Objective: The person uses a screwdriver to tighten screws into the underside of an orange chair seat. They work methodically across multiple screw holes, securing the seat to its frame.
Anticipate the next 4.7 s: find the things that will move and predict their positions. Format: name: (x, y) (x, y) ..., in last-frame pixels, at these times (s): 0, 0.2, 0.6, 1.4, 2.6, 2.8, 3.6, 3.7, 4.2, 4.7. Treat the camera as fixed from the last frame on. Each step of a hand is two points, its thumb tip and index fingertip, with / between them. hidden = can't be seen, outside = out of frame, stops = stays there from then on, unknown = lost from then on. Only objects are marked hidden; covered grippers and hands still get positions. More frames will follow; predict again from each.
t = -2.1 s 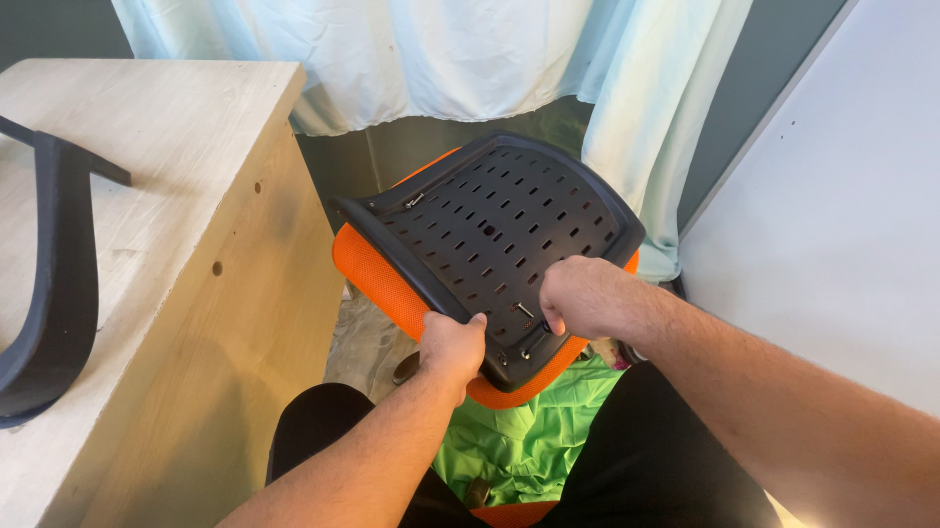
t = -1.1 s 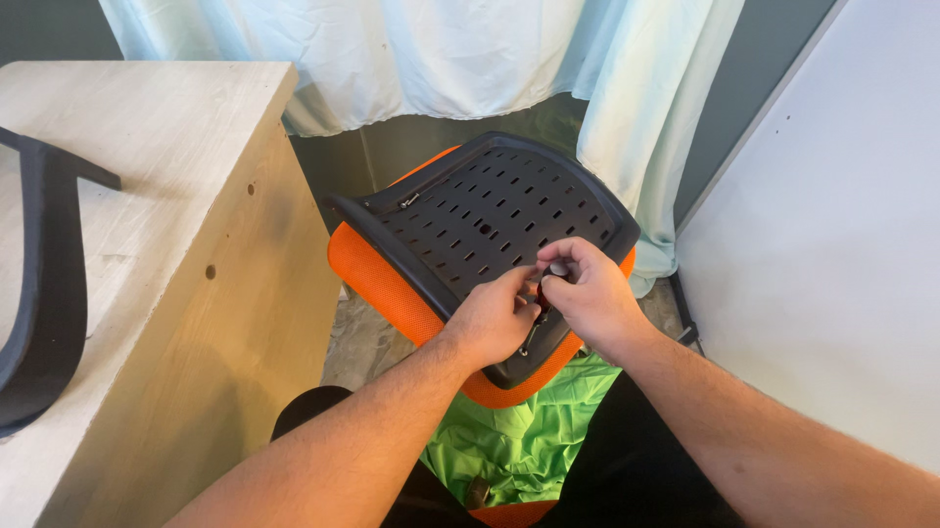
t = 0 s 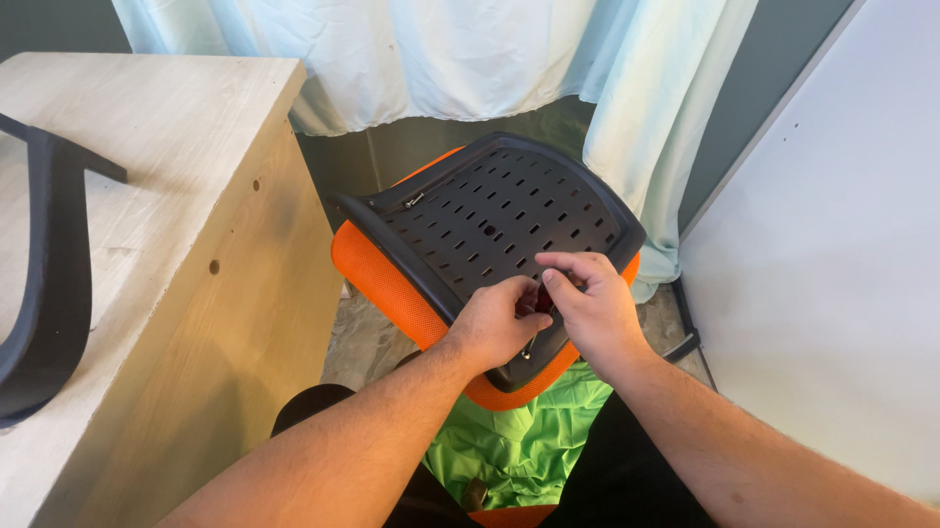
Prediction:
red and black handled screwdriver: (542, 302) (546, 300) (544, 300) (544, 301) (542, 296) (545, 297) (562, 299) (562, 298) (564, 292) (558, 290)
left hand: (544, 323)/(538, 302) (543, 314)/(542, 291) (545, 321)/(537, 302) (545, 323)/(533, 304) (546, 316)/(540, 293) (535, 299)/(523, 272) (583, 300)/(573, 308) (583, 293)/(574, 300) (569, 282)/(567, 276) (582, 281)/(570, 284)
right hand: (550, 272)/(541, 259) (561, 268)/(545, 258) (552, 276)/(548, 263) (554, 279)/(547, 258) (554, 273)/(541, 257) (549, 269)/(541, 252) (568, 260)/(567, 247) stops

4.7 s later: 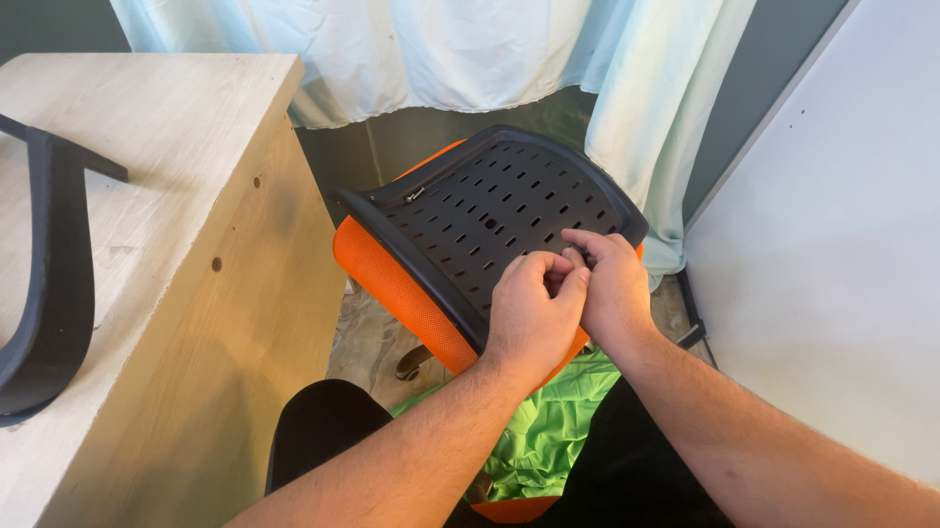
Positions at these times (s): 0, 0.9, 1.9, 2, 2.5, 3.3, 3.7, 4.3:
left hand: (584, 273)/(572, 277) (580, 286)/(571, 296) (573, 276)/(567, 276) (574, 284)/(575, 283) (551, 296)/(549, 265) (565, 275)/(552, 268) (583, 294)/(570, 299) (544, 297)/(546, 257)
right hand: (569, 251)/(567, 238) (557, 261)/(557, 241) (553, 269)/(566, 235) (557, 268)/(565, 237) (567, 252)/(558, 227) (558, 269)/(556, 243) (560, 272)/(559, 239) (559, 266)/(550, 249)

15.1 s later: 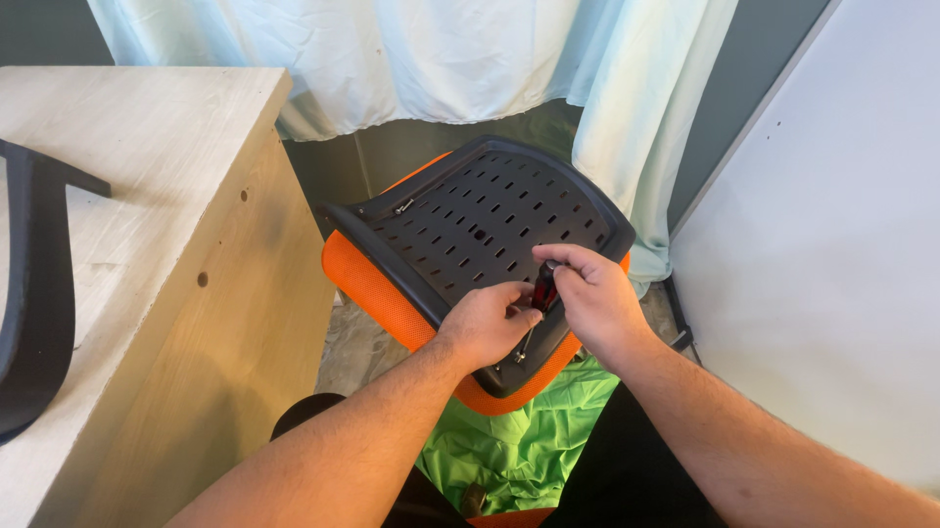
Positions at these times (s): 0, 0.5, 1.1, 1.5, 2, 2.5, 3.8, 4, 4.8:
red and black handled screwdriver: (543, 298) (542, 298) (540, 298) (539, 301) (509, 300) (499, 305) (494, 309) stops
left hand: (542, 317)/(537, 292) (541, 321)/(530, 293) (545, 319)/(536, 290) (545, 321)/(535, 299) (521, 328)/(509, 315) (514, 329)/(500, 313) (528, 333)/(502, 327) (506, 333)/(503, 319) (515, 322)/(506, 310)
right hand: (558, 269)/(537, 255) (551, 268)/(541, 249) (556, 268)/(537, 254) (544, 274)/(529, 258) (530, 359)/(528, 335) (533, 356)/(531, 347) (540, 358)/(535, 355) (533, 350)/(541, 346) (527, 351)/(511, 344)

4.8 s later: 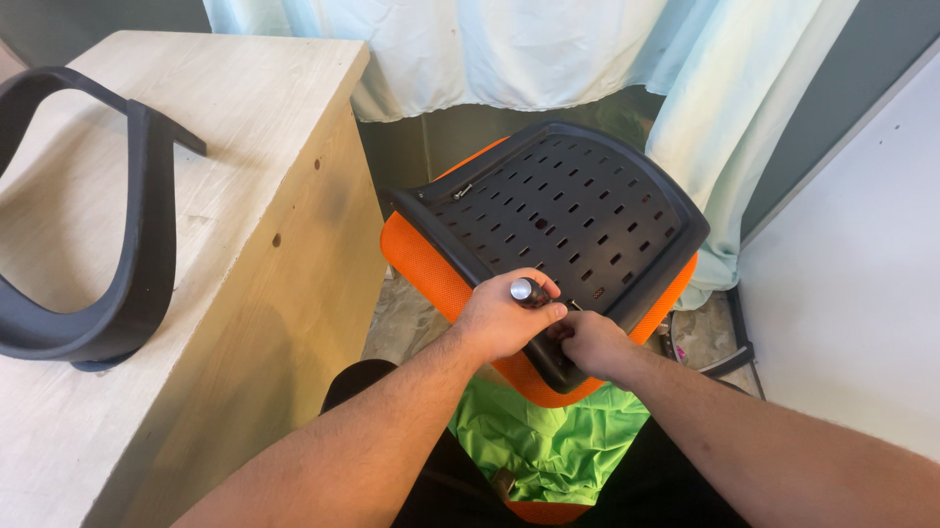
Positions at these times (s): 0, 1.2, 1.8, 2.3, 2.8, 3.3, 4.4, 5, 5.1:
red and black handled screwdriver: (536, 299) (548, 304) (544, 302) (595, 297) (480, 255) (465, 277) (555, 312) (580, 303) (585, 304)
black perforated chair backrest: (545, 235) (545, 235) (545, 235) (540, 237) (590, 247) (562, 250) (585, 245) stops
orange swivel chair seat: (533, 270) (533, 270) (533, 270) (524, 276) (572, 290) (548, 294) (572, 295) stops
small metal screw: hidden hidden (582, 270) (635, 298) hidden hidden (679, 279) (653, 294) hidden
left hand: (562, 314)/(553, 301) (581, 322)/(573, 309) (582, 320)/(573, 309) (636, 310)/(632, 310) (511, 245)/(503, 258) (491, 279)/(477, 286) (581, 294)/(568, 314) (608, 289)/(591, 309) (611, 294)/(598, 311)
right hand: (568, 346)/(551, 337) (586, 321)/(582, 304) (597, 270)/(590, 267) (646, 294)/(632, 292) (570, 281)/(564, 273) (547, 303)/(536, 289) (674, 280)/(669, 270) (630, 297)/(620, 289) (623, 294)/(613, 287)

